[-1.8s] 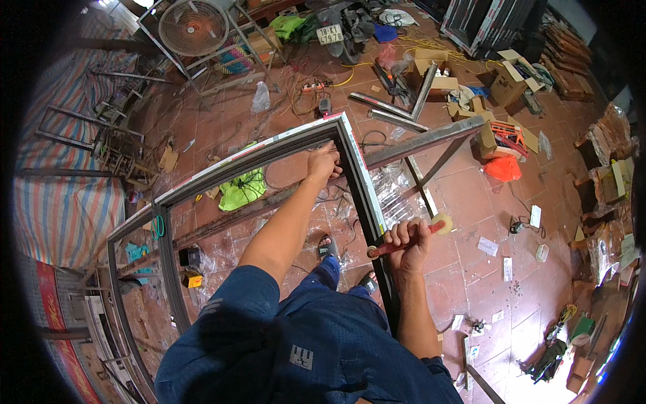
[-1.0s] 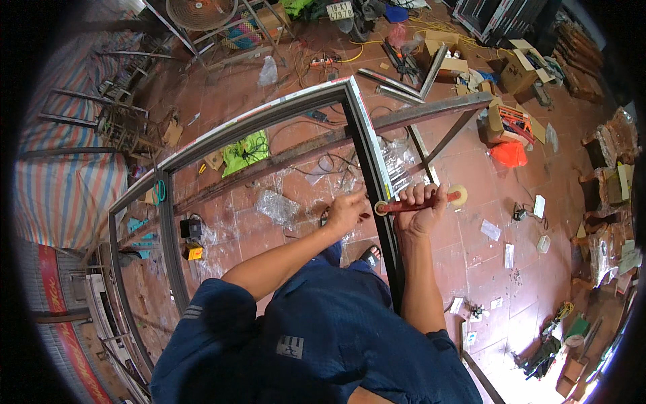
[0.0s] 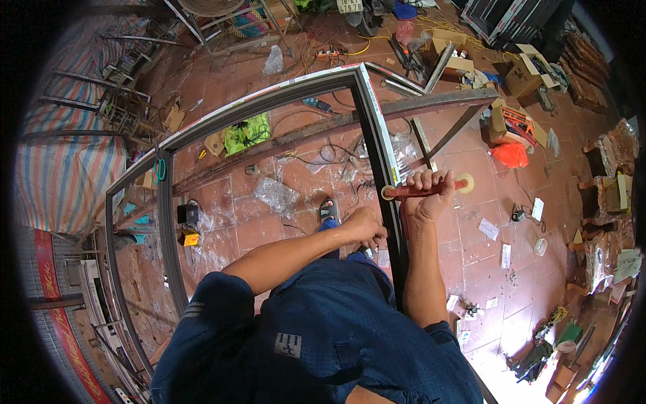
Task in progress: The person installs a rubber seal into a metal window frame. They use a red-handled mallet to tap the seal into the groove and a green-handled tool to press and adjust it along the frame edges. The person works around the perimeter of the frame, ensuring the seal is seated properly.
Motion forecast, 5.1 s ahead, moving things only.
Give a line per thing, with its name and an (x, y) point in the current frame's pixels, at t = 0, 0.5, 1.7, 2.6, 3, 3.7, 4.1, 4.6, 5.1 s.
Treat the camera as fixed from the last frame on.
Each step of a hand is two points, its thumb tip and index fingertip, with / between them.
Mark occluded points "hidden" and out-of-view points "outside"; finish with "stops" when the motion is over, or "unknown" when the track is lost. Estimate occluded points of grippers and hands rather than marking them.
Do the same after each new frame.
red-handled seal roller tool: (427, 188) (427, 189) (424, 191) (429, 210) (367, 311) (296, 325) (314, 327) (314, 337) (307, 341)
left hand: (385, 235)/(378, 239) (369, 163)/(366, 166) (349, 91)/(348, 98) (347, 108)/(355, 100) (354, 105)/(352, 102) (358, 118)/(360, 118) (363, 145)/(372, 150) (372, 182)/(380, 187) (383, 243)/(391, 244)
right hand: (454, 171)/(437, 182) (454, 171)/(438, 183) (451, 176)/(432, 187) (459, 200)/(438, 210) (394, 316)/(377, 313) (311, 323)/(303, 325) (331, 326)/(321, 327) (330, 334)/(319, 335) (321, 340)/(310, 340)

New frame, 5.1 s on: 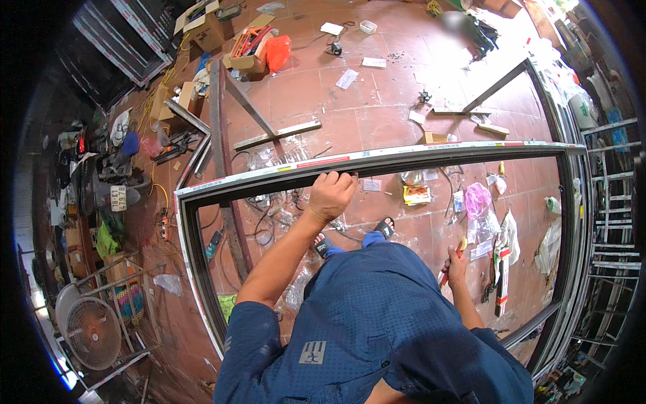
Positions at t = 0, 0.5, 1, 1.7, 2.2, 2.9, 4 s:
red-handled seal roller tool: (452, 262) (453, 271) (449, 272) (450, 274) (445, 287) (472, 297) (473, 298)
left hand: (351, 186)/(353, 177) (400, 178)/(397, 179) (438, 171)/(442, 164) (463, 166)/(478, 153) (499, 168)/(511, 153) (537, 163)/(546, 148) (548, 204)/(557, 197)
right hand: (451, 247)/(451, 258) (451, 256)/(452, 265) (451, 257)/(449, 267) (456, 261)/(451, 270) (453, 277)/(446, 283) (478, 288)/(473, 292) (480, 294)/(474, 295)

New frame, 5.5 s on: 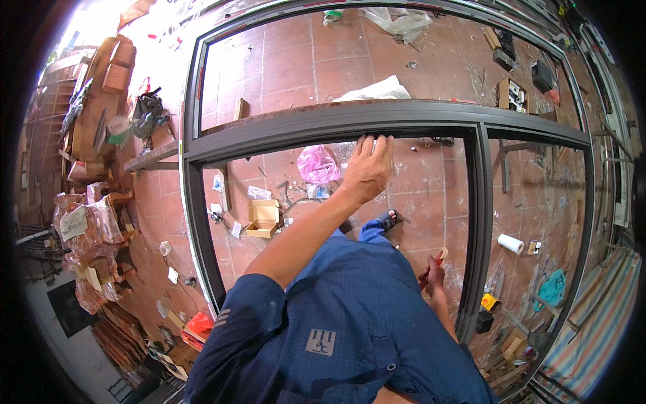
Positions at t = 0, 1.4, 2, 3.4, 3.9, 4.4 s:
red-handled seal roller tool: (434, 271) (423, 296) (412, 290) (347, 305) (347, 301) (345, 298)
left hand: (386, 162)/(387, 138) (295, 138)/(296, 137) (291, 139)/(289, 135) (345, 292)/(347, 301) (347, 287)/(348, 295) (345, 284)/(348, 295)
right hand: (431, 255)/(429, 270) (421, 282)/(421, 292) (409, 282)/(410, 281) (370, 121)/(375, 116) (341, 113)/(356, 113) (345, 120)/(355, 117)

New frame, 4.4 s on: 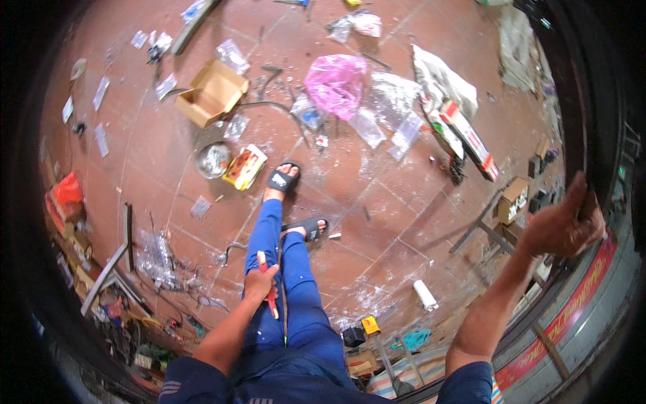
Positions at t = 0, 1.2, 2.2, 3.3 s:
red-handled seal roller tool: (268, 285) (428, 223) (379, 247) (506, 213)
left hand: (276, 267)/(273, 282) (433, 254)/(413, 230) (372, 219)/(361, 208) (504, 203)/(482, 184)
right hand: (577, 175)/(585, 189) (553, 174)/(571, 176) (555, 181)/(570, 182) (541, 234)/(577, 221)

